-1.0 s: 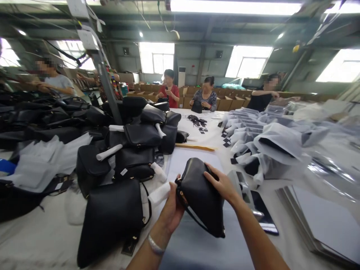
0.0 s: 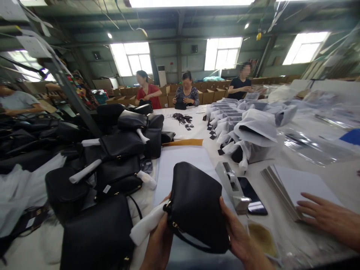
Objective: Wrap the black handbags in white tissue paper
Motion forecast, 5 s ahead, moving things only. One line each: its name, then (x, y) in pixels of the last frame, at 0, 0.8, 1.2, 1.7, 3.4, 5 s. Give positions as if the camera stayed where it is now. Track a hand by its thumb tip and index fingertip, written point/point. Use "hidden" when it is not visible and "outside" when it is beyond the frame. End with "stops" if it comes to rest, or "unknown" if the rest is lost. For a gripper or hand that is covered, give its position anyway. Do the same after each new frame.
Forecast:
black leather handbag: (197, 206) (186, 196) (188, 195) (189, 192) (188, 195) (188, 195)
white tissue paper sheet: (188, 210) (188, 210) (188, 210) (188, 210) (185, 177) (187, 162)
left hand: (167, 211)/(168, 197) (151, 208)/(145, 199) (149, 208)/(141, 198) (197, 214)/(193, 194) (181, 199)/(183, 185) (177, 149)/(176, 154)
right hand: (218, 199)/(205, 202) (201, 183)/(200, 176) (204, 186)/(207, 176) (260, 245)/(259, 227) (192, 153)/(191, 154) (188, 156)/(190, 151)

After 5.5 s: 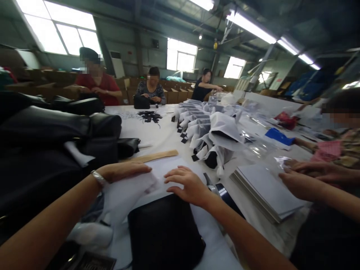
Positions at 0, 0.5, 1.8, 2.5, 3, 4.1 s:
white tissue paper sheet: (141, 191) (142, 188) (167, 225) (172, 238) outside (171, 265)
left hand: (147, 167)/(145, 168) (154, 169)/(153, 176) outside/(148, 264) outside/(178, 245) outside/(178, 249) outside/(178, 246)
right hand: (166, 191)/(163, 183) (162, 182)/(160, 169) (195, 233)/(180, 231) (212, 266)/(201, 262) outside outside/(245, 264)

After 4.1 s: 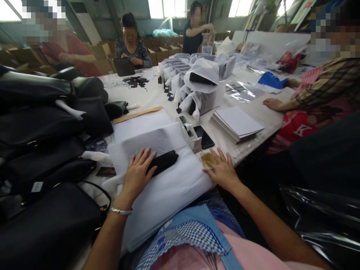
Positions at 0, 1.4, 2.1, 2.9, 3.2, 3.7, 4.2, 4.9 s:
white tissue paper sheet: (157, 169) (156, 172) (155, 170) (149, 152) (148, 152) (149, 152) (152, 152) (149, 153)
left hand: (155, 166)/(156, 153) (155, 167)/(156, 154) (153, 162)/(150, 147) (145, 156)/(149, 154) (142, 154)/(144, 154) (134, 144)/(137, 134) (150, 153)/(154, 144) (150, 153)/(154, 144)
right hand: (204, 170)/(206, 163) (182, 192)/(179, 189) (175, 174)/(174, 176) (157, 158)/(155, 146) (163, 147)/(159, 147) (158, 141)/(156, 137) (190, 130)/(189, 126) (196, 126)/(196, 129)

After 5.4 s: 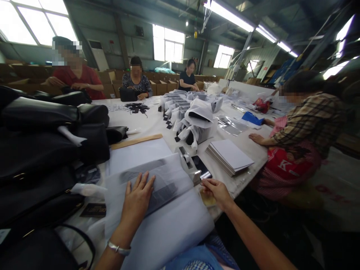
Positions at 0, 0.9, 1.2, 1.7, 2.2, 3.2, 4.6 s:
white tissue paper sheet: (149, 187) (149, 187) (151, 185) (150, 187) (149, 186) (150, 185) (142, 192)
piece of clear tape: (200, 181) (201, 178) (172, 175) (155, 168) hidden hidden hidden
piece of clear tape: hidden hidden hidden hidden hidden (199, 179) (127, 177)
left hand: (150, 187)/(154, 177) (150, 187)/(154, 177) (150, 186)/(154, 176) (149, 187)/(155, 176) (149, 187)/(155, 176) (149, 187)/(154, 176) (126, 181)/(123, 166)
right hand: (203, 180)/(201, 182) (210, 180)/(203, 179) (174, 176)/(173, 176) (159, 171)/(161, 168) (184, 154)/(184, 149) (202, 177)/(199, 181) (132, 180)/(135, 178)

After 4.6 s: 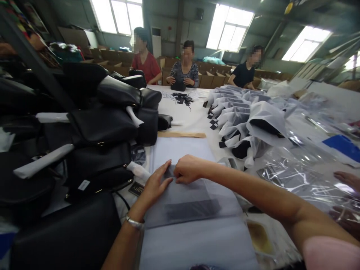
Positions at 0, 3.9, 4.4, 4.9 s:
black leather handbag: (186, 198) (253, 94) (255, 96) (244, 108)
white tissue paper sheet: (186, 198) (244, 95) (251, 97) (245, 105)
right hand: (178, 181)/(180, 178) (260, 93)/(254, 96) (258, 88)/(255, 90) (230, 123)/(226, 120)

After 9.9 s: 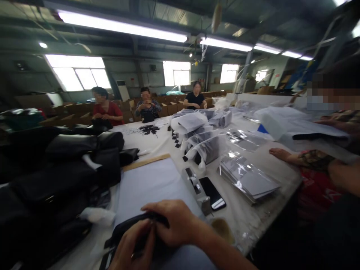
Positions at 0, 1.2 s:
black leather handbag: (138, 241) (146, 243)
left hand: (151, 231)/(148, 223) (121, 234)/(115, 237)
right hand: (156, 229)/(141, 210) (149, 232)/(150, 218)

